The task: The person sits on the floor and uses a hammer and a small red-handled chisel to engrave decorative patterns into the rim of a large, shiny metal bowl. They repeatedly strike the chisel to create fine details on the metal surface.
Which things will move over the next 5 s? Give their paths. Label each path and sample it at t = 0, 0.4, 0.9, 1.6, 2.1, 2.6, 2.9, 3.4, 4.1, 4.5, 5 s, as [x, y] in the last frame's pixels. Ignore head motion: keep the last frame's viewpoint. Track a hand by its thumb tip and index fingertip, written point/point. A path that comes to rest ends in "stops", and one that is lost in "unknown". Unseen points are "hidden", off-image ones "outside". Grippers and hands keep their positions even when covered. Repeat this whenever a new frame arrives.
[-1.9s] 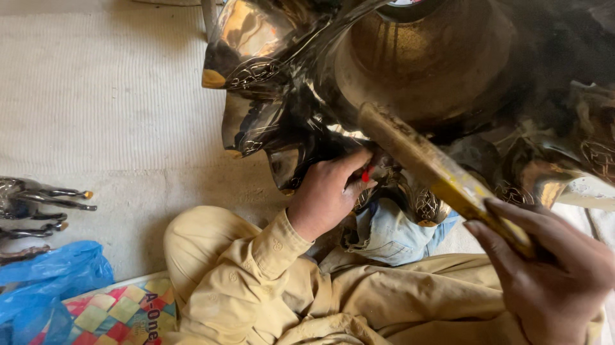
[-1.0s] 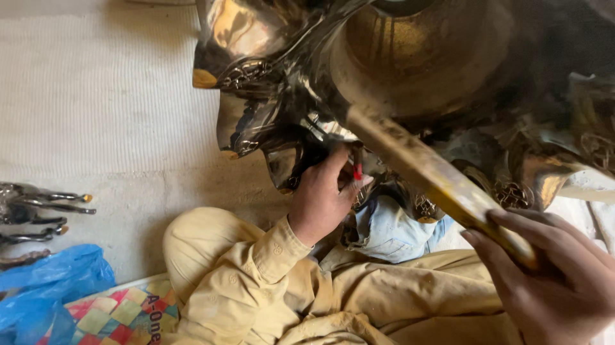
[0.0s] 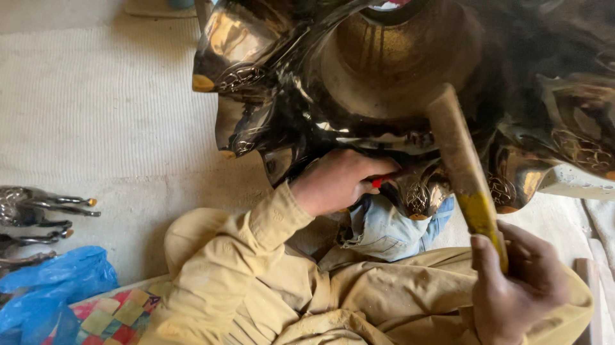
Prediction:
wooden mallet stick with yellow handle: [468, 177] [465, 177] [447, 184] [425, 182] [393, 170] [419, 191] [454, 197] [431, 202] [447, 195] [461, 185] [407, 195]
small red-handled chisel: [380, 182] [380, 180] [352, 170] [344, 174] [330, 177] [351, 181] [363, 192] [361, 193] [348, 179] [346, 183] [335, 180]
left hand: [373, 181]/[396, 168] [371, 185]/[394, 170] [357, 180]/[360, 145] [351, 184]/[352, 150] [337, 181]/[329, 167] [354, 187]/[363, 165] [363, 193]/[384, 186] [360, 197]/[384, 187] [349, 186]/[362, 162] [344, 186]/[354, 165] [337, 183]/[337, 162]
right hand: [472, 235]/[491, 226] [464, 233]/[480, 228] [461, 234]/[478, 228] [459, 224]/[478, 212] [421, 222]/[445, 201] [449, 242]/[470, 225] [460, 256]/[473, 248] [448, 260]/[467, 252] [452, 252]/[472, 244] [455, 250]/[475, 238] [443, 230]/[465, 215]

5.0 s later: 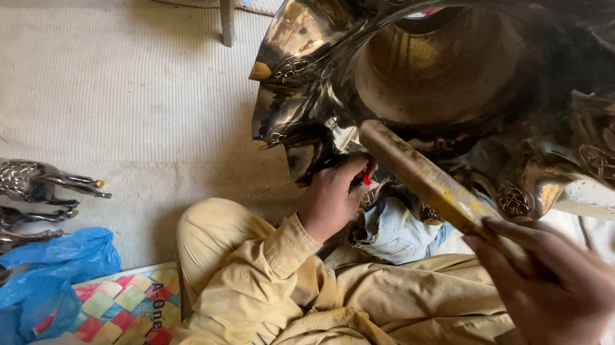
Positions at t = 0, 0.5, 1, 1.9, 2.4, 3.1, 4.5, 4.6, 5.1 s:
wooden mallet stick with yellow handle: [446, 196] [434, 192] [457, 186] [438, 197] [460, 194] [446, 217] [481, 208] [469, 205] [435, 184]
small red-handled chisel: [367, 177] [356, 176] [366, 175] [357, 176] [369, 188] [380, 195] [361, 182] [358, 182] [354, 175]
left hand: [369, 181]/[371, 160] [370, 182]/[356, 170] [371, 183]/[374, 157] [364, 183]/[355, 163] [369, 192]/[385, 171] [375, 196]/[404, 187] [367, 188]/[371, 166] [363, 188]/[368, 162] [365, 181]/[354, 164]
right hand: [482, 232]/[506, 219] [465, 240]/[491, 223] [486, 241]/[513, 232] [468, 240]/[487, 228] [472, 253]/[492, 247] [458, 272]/[482, 266] [501, 268]/[531, 267] [494, 263]/[521, 258] [461, 240]/[478, 227]

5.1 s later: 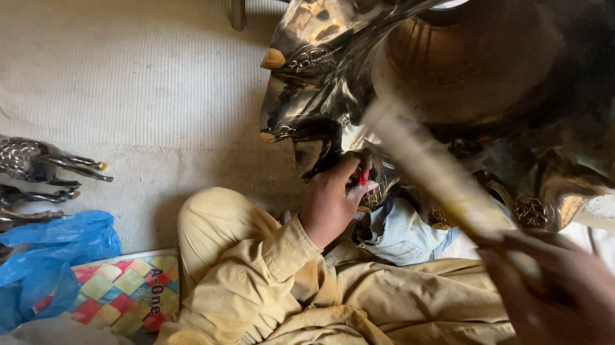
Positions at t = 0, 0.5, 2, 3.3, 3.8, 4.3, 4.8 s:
wooden mallet stick with yellow handle: [452, 192] [447, 213] [511, 207] [475, 191] [517, 201] [501, 214] [468, 215]
small red-handled chisel: [364, 175] [362, 178] [424, 182] [413, 174] [418, 176] [418, 188] [414, 195]
left hand: [376, 183]/[365, 164] [378, 184]/[364, 167] [416, 193]/[445, 176] [410, 186]/[433, 154] [412, 189]/[436, 162] [406, 199]/[437, 185] [401, 204]/[436, 199]
right hand: [476, 253]/[496, 241] [489, 260]/[518, 250] [477, 262]/[487, 244] [485, 249]/[498, 228] [501, 256]/[509, 240] [468, 264]/[474, 250] [464, 266]/[469, 254]

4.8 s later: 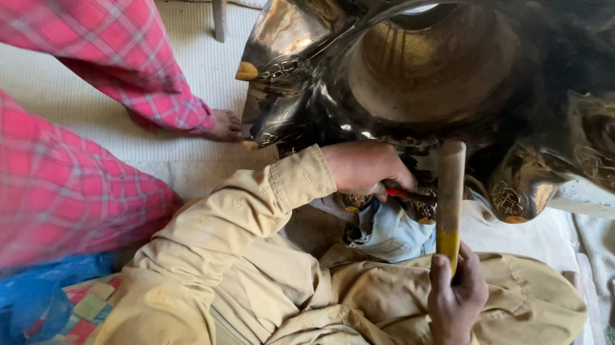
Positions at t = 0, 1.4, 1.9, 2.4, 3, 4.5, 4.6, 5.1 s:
wooden mallet stick with yellow handle: [450, 209] [489, 215] [466, 212] [449, 194] [485, 224] [450, 166] [423, 173] [440, 164]
small red-handled chisel: [396, 193] [399, 190] [392, 196] [389, 184] [380, 180] [363, 183] [364, 179] [370, 167]
left hand: [384, 202]/[416, 195] [391, 194]/[416, 182] [386, 205]/[413, 198] [382, 187]/[407, 178] [379, 180]/[399, 167] [365, 187]/[373, 174] [364, 182]/[376, 168] [380, 175]/[375, 148]
right hand: [449, 258]/[453, 246] [454, 261]/[458, 248] [447, 262]/[449, 249] [451, 251]/[451, 242] [463, 270]/[463, 254] [448, 230]/[467, 204] [447, 228]/[469, 200] [448, 215]/[479, 198]

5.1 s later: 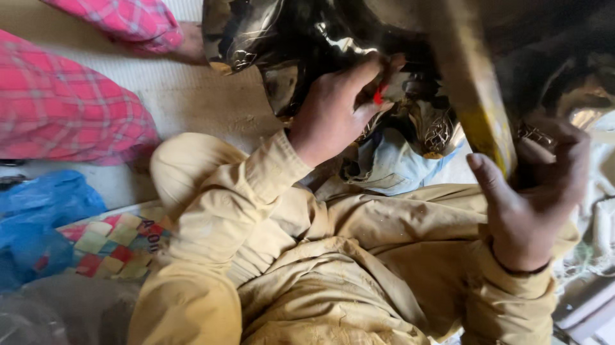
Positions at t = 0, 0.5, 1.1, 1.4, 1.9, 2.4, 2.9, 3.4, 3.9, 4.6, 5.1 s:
wooden mallet stick with yellow handle: [476, 91] [518, 98] [440, 118] [486, 102] [520, 90] [464, 100] [460, 120] [423, 153] [437, 138] [446, 164] [435, 185]
small red-handled chisel: [380, 95] [384, 94] [369, 104] [382, 94] [403, 101] [393, 103] [380, 102] [370, 109] [361, 115] hidden hidden
left hand: [392, 105]/[387, 70] [391, 103]/[389, 67] [381, 110]/[369, 92] [396, 102]/[391, 76] [407, 108]/[416, 77] [403, 108]/[404, 86] [393, 108]/[386, 82] [373, 119]/[360, 106] [377, 116]/[360, 112] [376, 120]/[359, 106] [379, 129]/[358, 122]
right hand: [477, 159]/[520, 136] [504, 165]/[537, 149] [485, 187]/[531, 166] [537, 163]/[579, 150] [542, 153]/[570, 142] [524, 156]/[552, 152] [505, 175]/[549, 170] [471, 219]/[510, 198] [493, 215]/[522, 204] [494, 231]/[526, 206] [489, 247]/[520, 232]

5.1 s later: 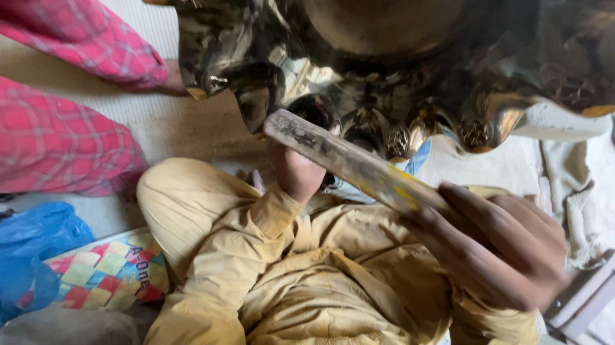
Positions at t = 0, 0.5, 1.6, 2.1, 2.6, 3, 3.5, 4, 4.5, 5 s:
wooden mallet stick with yellow handle: [363, 171] [371, 159] [454, 92] [419, 107] [444, 90] [441, 107] [463, 92] [431, 105] [384, 135] [419, 126]
small red-handled chisel: hidden hidden [367, 122] [365, 125] [346, 117] [366, 121] [358, 126] [352, 123] [332, 129] [346, 125]
left hand: [336, 138]/[317, 133] [333, 136]/[323, 127] [370, 132]/[378, 109] [369, 133]/[368, 114] [354, 124]/[351, 103] [366, 129]/[381, 105] [363, 134]/[375, 109] [359, 128]/[363, 108] [342, 132]/[334, 119] [354, 130]/[348, 111]
right hand: [411, 218]/[425, 199] [416, 210]/[439, 189] [468, 153]/[483, 150] [464, 155]/[479, 153] [469, 155]/[493, 138] [468, 160]/[483, 152] [476, 162]/[490, 155] [463, 165]/[486, 150] [422, 171]/[448, 155] [448, 178]/[475, 162]

